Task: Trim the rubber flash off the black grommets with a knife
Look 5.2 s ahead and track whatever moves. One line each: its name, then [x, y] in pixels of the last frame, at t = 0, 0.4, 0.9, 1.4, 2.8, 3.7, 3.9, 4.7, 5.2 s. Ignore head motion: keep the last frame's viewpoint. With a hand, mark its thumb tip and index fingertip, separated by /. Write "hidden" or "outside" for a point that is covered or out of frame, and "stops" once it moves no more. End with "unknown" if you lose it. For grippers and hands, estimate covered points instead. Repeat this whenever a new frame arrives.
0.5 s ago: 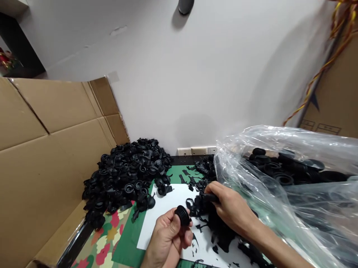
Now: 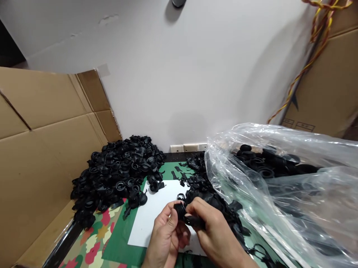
black-handled trimming knife: [195, 221] [205, 231] [208, 213] [213, 214] [197, 220] [206, 217] [207, 216] [218, 215] [216, 214]
black ribbed rubber grommet: [180, 212] [179, 214] [166, 212] [168, 214] [179, 221] [177, 222] [176, 223] [179, 225] [180, 226]
left hand: [176, 206]/[182, 204] [177, 209]/[174, 202] [163, 208]/[167, 196] [166, 211]/[168, 198] [186, 229]/[181, 212] [182, 221]/[179, 219] [181, 222]/[179, 220] [182, 224]/[183, 225] [183, 225]/[185, 225]
right hand: [195, 218]/[190, 223] [202, 229]/[203, 240] [208, 211]/[205, 215] [207, 208]/[209, 218] [181, 221]/[185, 230] [184, 217]/[185, 231] [193, 213]/[192, 220] [195, 217]/[195, 216] [195, 218]/[195, 218]

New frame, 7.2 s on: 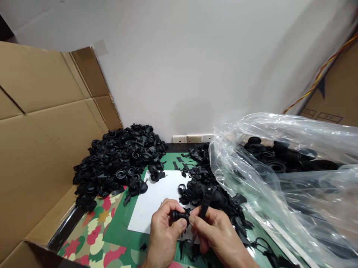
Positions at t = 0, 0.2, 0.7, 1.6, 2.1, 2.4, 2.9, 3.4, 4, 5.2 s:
black-handled trimming knife: [204, 209] [204, 207] [204, 208] [212, 206] [201, 206] [199, 209] [207, 206] [203, 207] [205, 206] [206, 209]
black ribbed rubber grommet: [181, 217] [182, 216] [182, 215] [171, 209] [169, 205] [181, 210] [186, 212] [181, 210] [185, 212] [183, 213]
left hand: [186, 219]/[184, 214] [187, 221]/[185, 210] [186, 221]/[183, 205] [177, 216]/[173, 200] [167, 197]/[171, 207] [173, 195]/[184, 216] [191, 223]/[189, 201] [193, 223]/[183, 205] [186, 223]/[184, 198] [186, 220]/[183, 203]
right hand: [188, 213]/[191, 224] [189, 214]/[192, 223] [190, 212]/[192, 221] [196, 204]/[198, 214] [190, 212]/[187, 213] [188, 208]/[191, 223] [192, 206]/[197, 219] [187, 211]/[188, 219] [189, 206]/[192, 217] [189, 212]/[191, 222]

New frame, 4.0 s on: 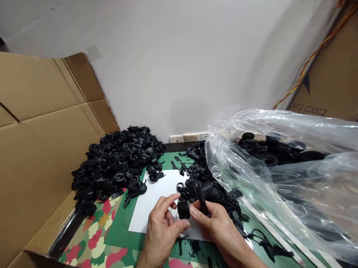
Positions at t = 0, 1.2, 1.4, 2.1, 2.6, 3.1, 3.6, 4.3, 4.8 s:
black-handled trimming knife: [202, 203] [203, 205] [203, 204] [203, 205] [203, 204] [203, 204] [203, 204] [196, 210] [202, 207]
left hand: [185, 221]/[182, 197] [185, 218]/[181, 202] [184, 218]/[181, 203] [181, 214]/[179, 202] [182, 218]/[181, 204] [181, 219]/[183, 206] [180, 224]/[182, 208] [176, 199]/[178, 216] [176, 200]/[179, 216]
right hand: [187, 204]/[191, 215] [186, 210]/[190, 220] [187, 209]/[191, 220] [185, 209]/[190, 220] [186, 209]/[192, 218] [186, 209]/[191, 217] [185, 209]/[190, 217] [184, 218]/[184, 214] [191, 205]/[193, 215]

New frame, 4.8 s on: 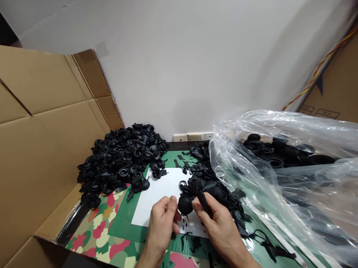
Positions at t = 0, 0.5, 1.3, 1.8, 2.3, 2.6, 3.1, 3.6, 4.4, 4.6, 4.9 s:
black-handled trimming knife: [204, 204] [205, 205] [219, 193] [203, 204] [207, 204] [207, 208] [212, 212] [209, 213] [248, 212] [247, 217] [234, 214]
black ribbed rubber grommet: [185, 205] [182, 206] [161, 197] [180, 205] [184, 210] [183, 211] [185, 218] [184, 219] [183, 217] [184, 218] [185, 220]
left hand: [178, 196]/[180, 212] [187, 210]/[187, 196] [166, 199]/[162, 192] [186, 211]/[184, 200] [187, 212]/[183, 203] [187, 216]/[182, 203] [189, 219]/[187, 212] [186, 218]/[187, 214] [185, 216]/[189, 216] [187, 217]/[189, 216] [188, 218]/[190, 219]
right hand: [193, 201]/[195, 211] [189, 207]/[188, 208] [201, 193]/[200, 197] [189, 205]/[189, 212] [190, 207]/[192, 215] [189, 209]/[193, 216] [195, 215]/[198, 223] [192, 213]/[195, 223] [222, 212]/[220, 217] [214, 215]/[212, 215] [204, 214]/[202, 214]

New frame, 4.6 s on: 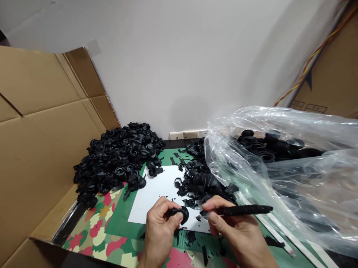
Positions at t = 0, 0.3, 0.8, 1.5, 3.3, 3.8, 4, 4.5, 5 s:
black-handled trimming knife: [238, 211] [226, 209] [222, 209] [219, 203] hidden hidden hidden [225, 180] [198, 166]
black ribbed rubber grommet: [179, 214] [180, 216] [181, 216] [175, 212] [243, 153] hidden hidden hidden hidden
black ribbed rubber grommet with flash: [204, 180] [204, 180] [204, 180] [204, 180] [204, 180] [204, 180] [204, 180] [204, 180] [182, 174]
left hand: [181, 213]/[184, 212] [182, 215]/[185, 215] [182, 215]/[186, 215] [177, 211]/[179, 210] [244, 144]/[250, 149] [265, 135]/[264, 122] [241, 144]/[246, 140] [176, 175]/[180, 177] [178, 173]/[177, 174]
right hand: [207, 210]/[205, 211] [197, 209]/[195, 210] [193, 209]/[193, 211] [200, 207]/[199, 219] unknown

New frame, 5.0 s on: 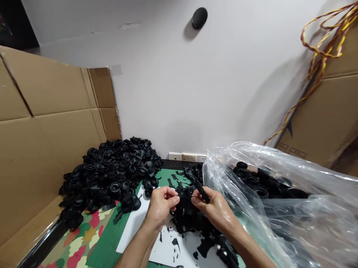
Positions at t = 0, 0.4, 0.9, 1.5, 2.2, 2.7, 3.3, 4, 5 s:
black-handled trimming knife: [202, 193] [193, 196] [192, 196] [193, 201] [183, 207] [181, 208] [177, 191] [191, 204] [195, 189]
black ribbed rubber grommet with flash: [185, 199] [175, 199] [175, 200] [182, 196] [174, 199] [177, 206] [172, 207] [170, 207] [186, 246]
left hand: [181, 198]/[179, 198] [179, 202]/[175, 208] [176, 208]/[178, 214] [177, 199]/[174, 198] [176, 197]/[173, 206] [180, 205]/[179, 207] [181, 207]/[173, 221] [168, 200]/[167, 205] [185, 220]/[180, 225]
right hand: [194, 198]/[196, 203] [184, 198]/[187, 204] [182, 197]/[180, 196] [192, 196]/[186, 200] [180, 202]/[175, 195] [188, 205]/[181, 206] [181, 194]/[180, 198] [181, 203]/[177, 201] [190, 193]/[186, 199]

